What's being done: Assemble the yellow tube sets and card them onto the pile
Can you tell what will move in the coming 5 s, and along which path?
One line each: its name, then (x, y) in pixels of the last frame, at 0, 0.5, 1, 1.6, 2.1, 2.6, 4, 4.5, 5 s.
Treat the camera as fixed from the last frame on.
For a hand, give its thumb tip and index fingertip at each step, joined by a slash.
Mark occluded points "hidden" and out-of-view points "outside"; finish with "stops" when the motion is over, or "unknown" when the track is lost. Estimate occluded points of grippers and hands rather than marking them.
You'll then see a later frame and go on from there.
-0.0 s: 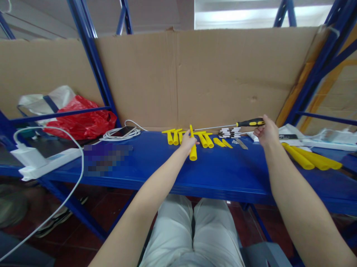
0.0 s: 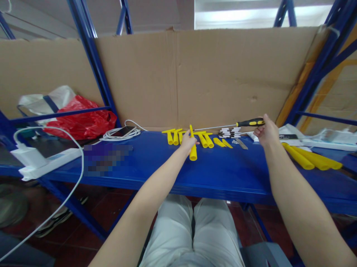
right hand: (264, 115)/(259, 118) (262, 119)/(263, 122) (261, 116)/(263, 121) (264, 117)/(261, 120) (264, 113)/(266, 122) (263, 114)/(264, 121) unknown

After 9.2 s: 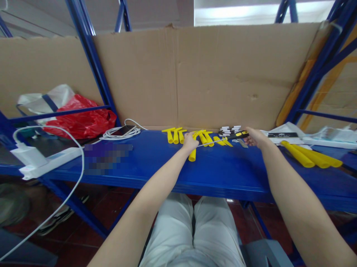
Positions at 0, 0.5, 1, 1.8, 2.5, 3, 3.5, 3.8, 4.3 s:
black and yellow screwdriver: (231, 137) (224, 147) stops
left hand: (195, 143)/(195, 132) (194, 145)/(195, 134) (196, 144)/(196, 134) (160, 134)/(153, 126) (148, 138)/(140, 132) (192, 138)/(188, 135) (194, 140)/(192, 137) stops
right hand: (243, 130)/(241, 134) (235, 141)/(237, 148) (233, 142)/(237, 148) (234, 141)/(238, 147) (237, 139)/(239, 145) (238, 137)/(240, 139) (237, 132)/(240, 129) (231, 128)/(238, 124) (231, 126)/(235, 126)

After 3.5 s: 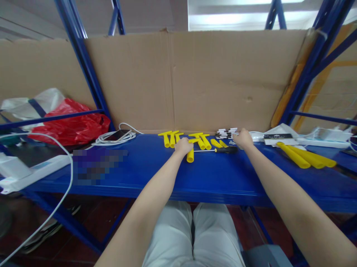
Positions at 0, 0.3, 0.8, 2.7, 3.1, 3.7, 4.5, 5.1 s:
yellow T-shaped tube handle: (191, 152) (190, 152) (192, 154) (192, 154) (190, 152) (189, 147) (187, 139) (184, 136)
black and white packaging card: hidden hidden (227, 133) (232, 124) (228, 124) (220, 124) (208, 133) (199, 135)
left hand: (191, 144)/(189, 140) (191, 144)/(189, 141) (191, 145)/(190, 142) (192, 144)/(190, 142) (192, 145)/(189, 141) (192, 139)/(193, 137) (177, 132)/(178, 133) (185, 132)/(186, 132)
right hand: (234, 134)/(237, 131) (228, 130)/(234, 126) (228, 129)/(232, 128) (236, 126)/(240, 124) unknown

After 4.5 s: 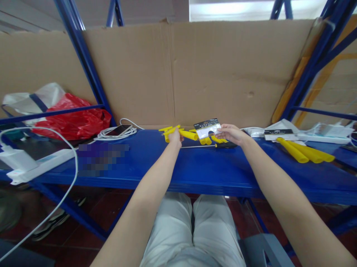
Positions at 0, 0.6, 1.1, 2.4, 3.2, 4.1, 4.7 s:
yellow T-shaped tube handle: (187, 134) (184, 131) (206, 147) (203, 145) (205, 146) (205, 145) (217, 142)
black and white packaging card: (208, 128) (199, 130) (199, 129) (206, 124) (208, 124) (204, 122) (206, 121)
left hand: (177, 127)/(179, 128) (185, 128)/(186, 128) (192, 127)/(195, 129) (207, 137)/(207, 138) (209, 140)/(204, 129) (210, 139)/(204, 130) (212, 144)/(204, 127)
right hand: (215, 130)/(219, 129) (207, 132)/(215, 133) (205, 131)/(214, 131) (211, 125)/(219, 129) (214, 124)/(222, 127) (205, 130)/(210, 129) (211, 130)/(212, 124)

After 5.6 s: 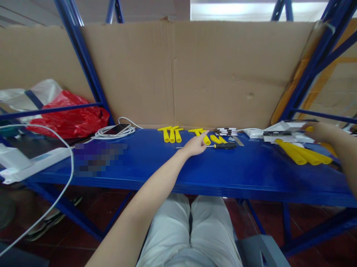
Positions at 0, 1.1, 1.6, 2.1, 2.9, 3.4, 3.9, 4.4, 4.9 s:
black and white packaging card: hidden (281, 132) (276, 134) (272, 135) stops
yellow T-shaped tube handle: (198, 133) (198, 133) (198, 133) (198, 133) (198, 133) (198, 133) (194, 136) (192, 137) (190, 134)
left hand: (203, 146)/(209, 132) (202, 147)/(210, 134) (203, 148)/(210, 136) (202, 147)/(210, 138) (203, 146)/(209, 144) (199, 145)/(203, 140) (193, 142)/(193, 142) (193, 141)/(189, 137) (187, 134)/(187, 132)

